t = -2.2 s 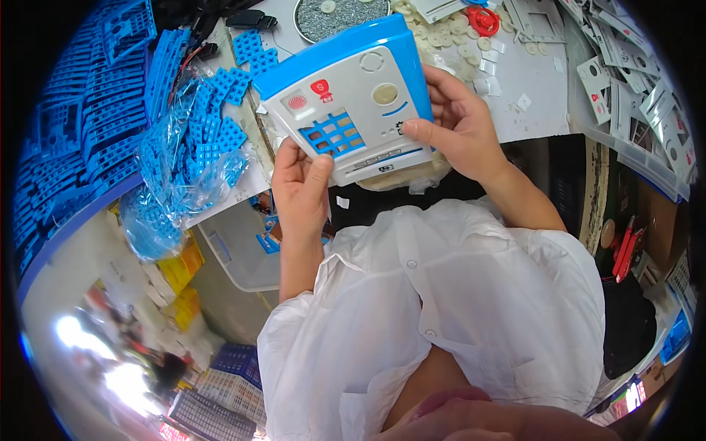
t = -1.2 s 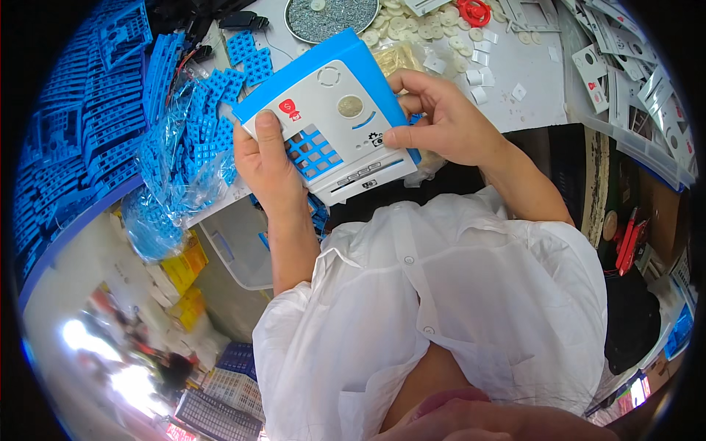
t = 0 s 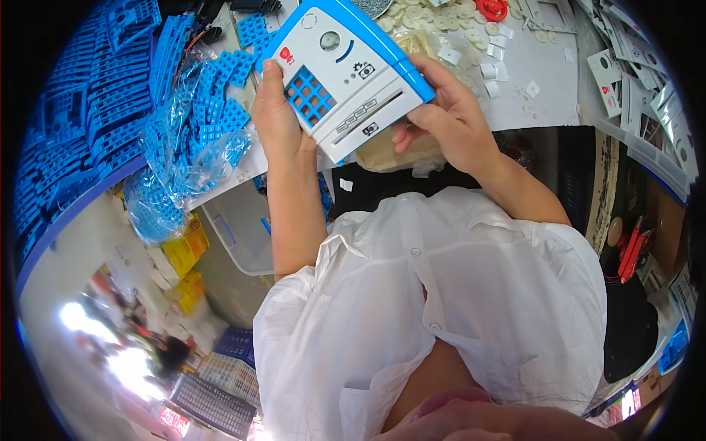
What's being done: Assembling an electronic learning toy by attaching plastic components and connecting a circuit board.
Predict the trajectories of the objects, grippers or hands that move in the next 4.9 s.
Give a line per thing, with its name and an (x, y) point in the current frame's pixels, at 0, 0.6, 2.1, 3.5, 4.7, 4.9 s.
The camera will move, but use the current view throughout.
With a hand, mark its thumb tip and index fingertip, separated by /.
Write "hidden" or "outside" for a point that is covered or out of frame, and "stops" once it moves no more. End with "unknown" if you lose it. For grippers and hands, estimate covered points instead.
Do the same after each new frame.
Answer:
blue toy casing with white faceplate: (342, 79) (312, 74) (388, 101) (382, 96) stops
small white plastic disc: hidden hidden hidden (415, 151) (417, 106) (418, 106)
left hand: (264, 62)/(292, 55) (358, 118)/(250, 85) (362, 124)/(323, 88) (414, 144)/(411, 172) (400, 132)/(398, 115) (402, 135)/(400, 115)
right hand: (407, 111)/(384, 61) (374, 147)/(353, 84) (435, 102)/(420, 66) (432, 159)/(427, 150) (425, 108)/(438, 106) (435, 116)/(439, 100)

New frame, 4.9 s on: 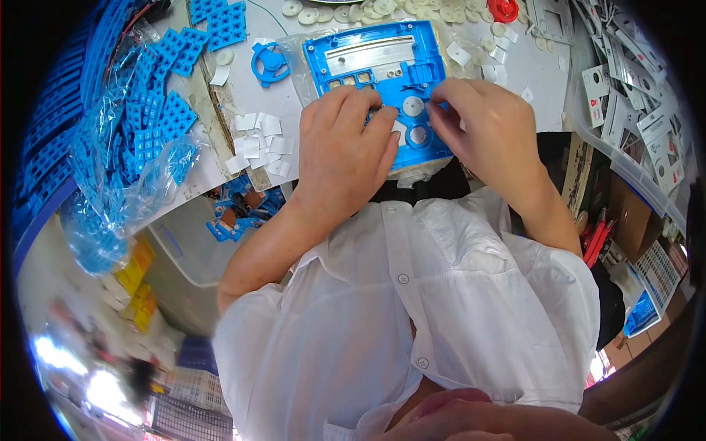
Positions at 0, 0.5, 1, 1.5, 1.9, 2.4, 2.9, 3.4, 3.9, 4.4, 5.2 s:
blue rubber number keypad: hidden hidden hidden hidden hidden hidden (181, 49) (167, 32) (334, 79) (369, 109) (351, 104)
left hand: (391, 139)/(392, 116) (384, 138)/(389, 114) (367, 145)/(376, 120) (391, 155)/(397, 122) (402, 152)/(407, 114) (353, 132)/(354, 99) (234, 86)/(226, 83) (165, 43)/(156, 33) (281, 84)/(311, 55) (292, 126)/(289, 106) (327, 149)/(340, 132)
right hand: (432, 120)/(439, 102) (426, 168)/(418, 114) (447, 153)/(447, 117) (427, 152)/(424, 118) (428, 150)/(425, 110) (471, 108)/(471, 89) (391, 72)/(386, 58) (386, 49)/(379, 37) (372, 46)/(329, 37) (374, 101)/(361, 81) (356, 96)/(347, 75)

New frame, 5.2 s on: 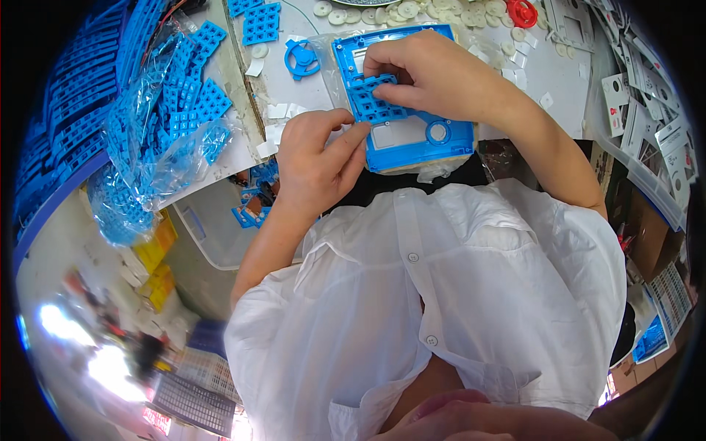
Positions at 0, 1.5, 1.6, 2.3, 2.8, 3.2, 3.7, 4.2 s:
green and brown circuit board with wires: hidden (105, 48) (109, 33) (328, 53) (329, 85) (375, 94) (354, 93) (271, 53)
right hand: (382, 92)/(374, 73) (424, 129)/(409, 93) (400, 96)/(378, 58) (358, 51)/(329, 37) (370, 92)/(359, 79) (382, 73)/(370, 70) (383, 75)/(333, 57) (387, 105)/(353, 91)

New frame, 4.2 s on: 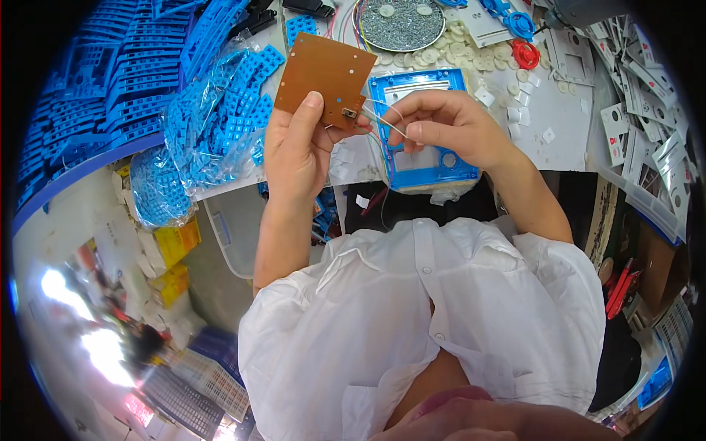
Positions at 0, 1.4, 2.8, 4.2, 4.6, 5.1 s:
green and brown circuit board with wires: (324, 80) (330, 97) (438, 173) (423, 126) stops
left hand: (309, 98)/(329, 73) (315, 115)/(332, 90) (426, 191)/(427, 189) (396, 227)/(394, 164) (396, 223)/(398, 165) (405, 227)/(399, 166)
right hand: (407, 130)/(382, 118) (426, 99)/(402, 87) (447, 186)/(427, 159) (420, 111)/(411, 97) stops

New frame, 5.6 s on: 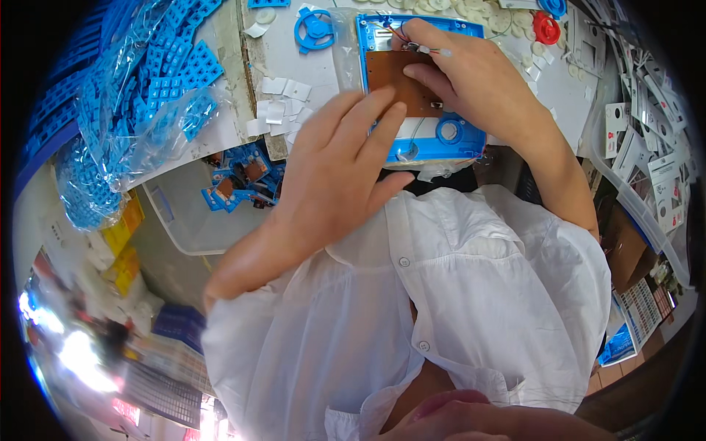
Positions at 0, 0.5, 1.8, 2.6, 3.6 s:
gray electric screwdriver: hidden hidden hidden (638, 67) (669, 249)
left hand: (394, 173)/(397, 109) (394, 169)/(400, 107) outside outside (457, 123)/(458, 108)
right hand: (412, 67)/(403, 42) (469, 101)/(468, 81) unknown

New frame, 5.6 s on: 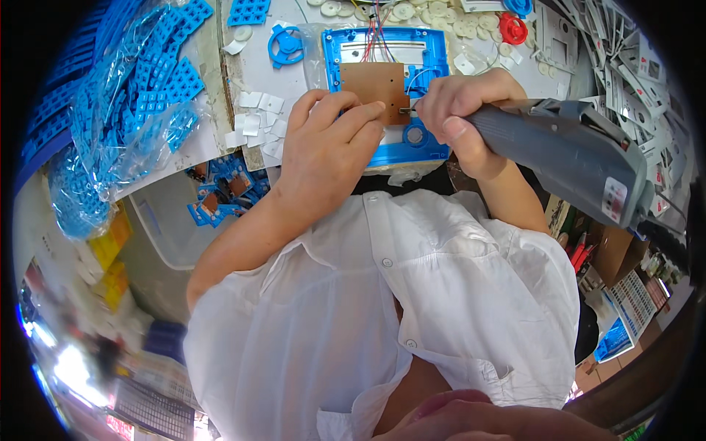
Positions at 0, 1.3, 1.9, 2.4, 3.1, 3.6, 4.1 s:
gray electric screwdriver: (552, 149) (614, 219) (608, 207) (583, 152) (553, 144) (616, 176) (602, 193)
left hand: (369, 139)/(373, 125) (417, 143)/(408, 150) (421, 147)/(417, 147) (382, 141)/(370, 138) (370, 125)/(360, 127) (390, 151)/(386, 141) (405, 159)/(400, 144)
right hand: (443, 125)/(459, 111) (558, 230)/(594, 182) (545, 224)/(573, 173) (490, 135)/(498, 93) (441, 125)/(453, 102) (577, 221)/(597, 149) (539, 240)/(554, 176)

